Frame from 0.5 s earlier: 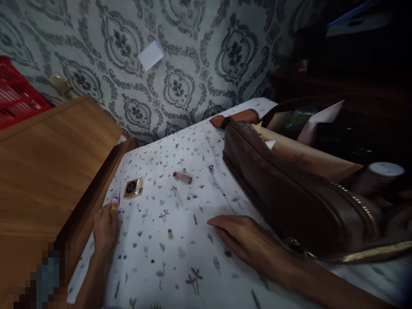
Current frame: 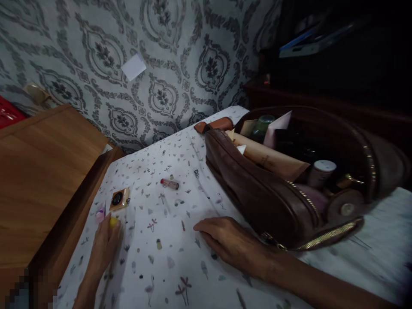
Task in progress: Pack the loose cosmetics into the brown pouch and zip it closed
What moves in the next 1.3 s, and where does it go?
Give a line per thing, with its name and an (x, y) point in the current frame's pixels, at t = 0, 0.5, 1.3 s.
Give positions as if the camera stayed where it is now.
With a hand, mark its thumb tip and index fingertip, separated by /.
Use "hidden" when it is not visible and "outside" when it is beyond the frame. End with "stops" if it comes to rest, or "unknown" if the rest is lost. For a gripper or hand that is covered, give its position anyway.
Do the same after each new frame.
small bottle with yellow cap: (113, 223) (140, 221) (173, 221)
left hand: (118, 221)/(113, 212) (142, 222)/(138, 207) (177, 227)/(174, 202)

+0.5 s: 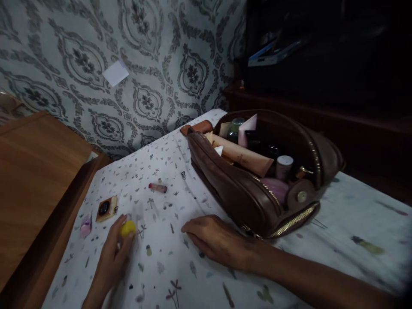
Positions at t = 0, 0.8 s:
small bottle with yellow cap: (127, 230) (161, 225)
left hand: (129, 231)/(125, 215) (165, 230)/(161, 206)

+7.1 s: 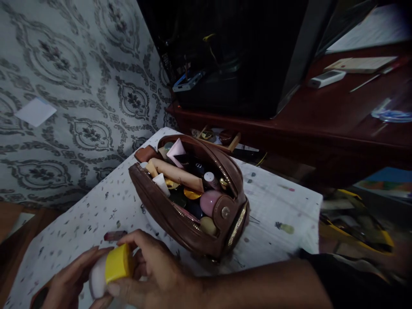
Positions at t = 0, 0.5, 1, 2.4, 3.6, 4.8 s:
small bottle with yellow cap: (112, 269) (106, 226) (175, 195) stops

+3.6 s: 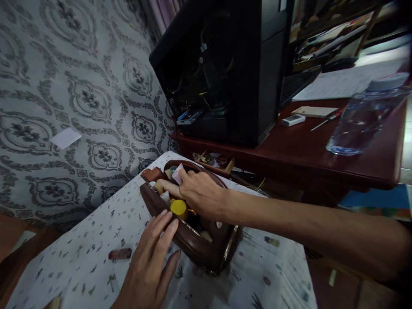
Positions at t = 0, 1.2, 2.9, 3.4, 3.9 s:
left hand: (171, 249)/(178, 221) (172, 249)/(178, 221) (159, 254)/(174, 228) (162, 247)/(179, 224) (167, 248)/(177, 223)
right hand: (189, 200)/(165, 182) (184, 188)/(176, 186) unknown

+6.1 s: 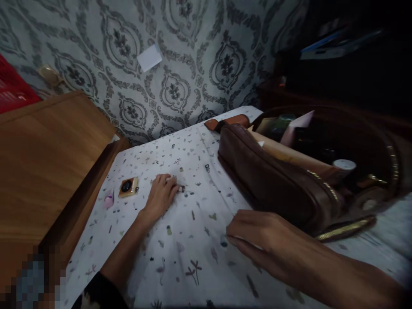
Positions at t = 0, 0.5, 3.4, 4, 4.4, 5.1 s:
red lip gloss tube: (176, 186) (179, 193) (186, 201) (188, 186) (187, 181) (224, 162)
left hand: (177, 186)/(177, 180) (178, 197)/(176, 196) unknown
right hand: (227, 233)/(237, 253) (189, 199)/(183, 190) (185, 208)/(183, 196) (186, 189)/(188, 183) (197, 189)/(191, 187) (245, 189)/(213, 172)

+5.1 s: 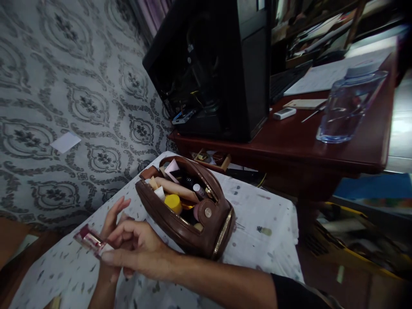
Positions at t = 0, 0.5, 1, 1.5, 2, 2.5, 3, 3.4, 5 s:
red lip gloss tube: (94, 242) (86, 247) (119, 197) (161, 180) (163, 189) hidden hidden hidden hidden
square gold compact with black center: (53, 304) (53, 304) (53, 304) (53, 304) (53, 304) (53, 304) (53, 304) (53, 304) (91, 280)
right hand: (94, 269)/(108, 246) (88, 279)/(100, 252) (117, 215)/(135, 209) (165, 184)/(168, 183) (166, 191)/(170, 192) (166, 192)/(170, 191) (136, 219)/(157, 222) (102, 290)/(139, 289) (126, 295)/(137, 301)

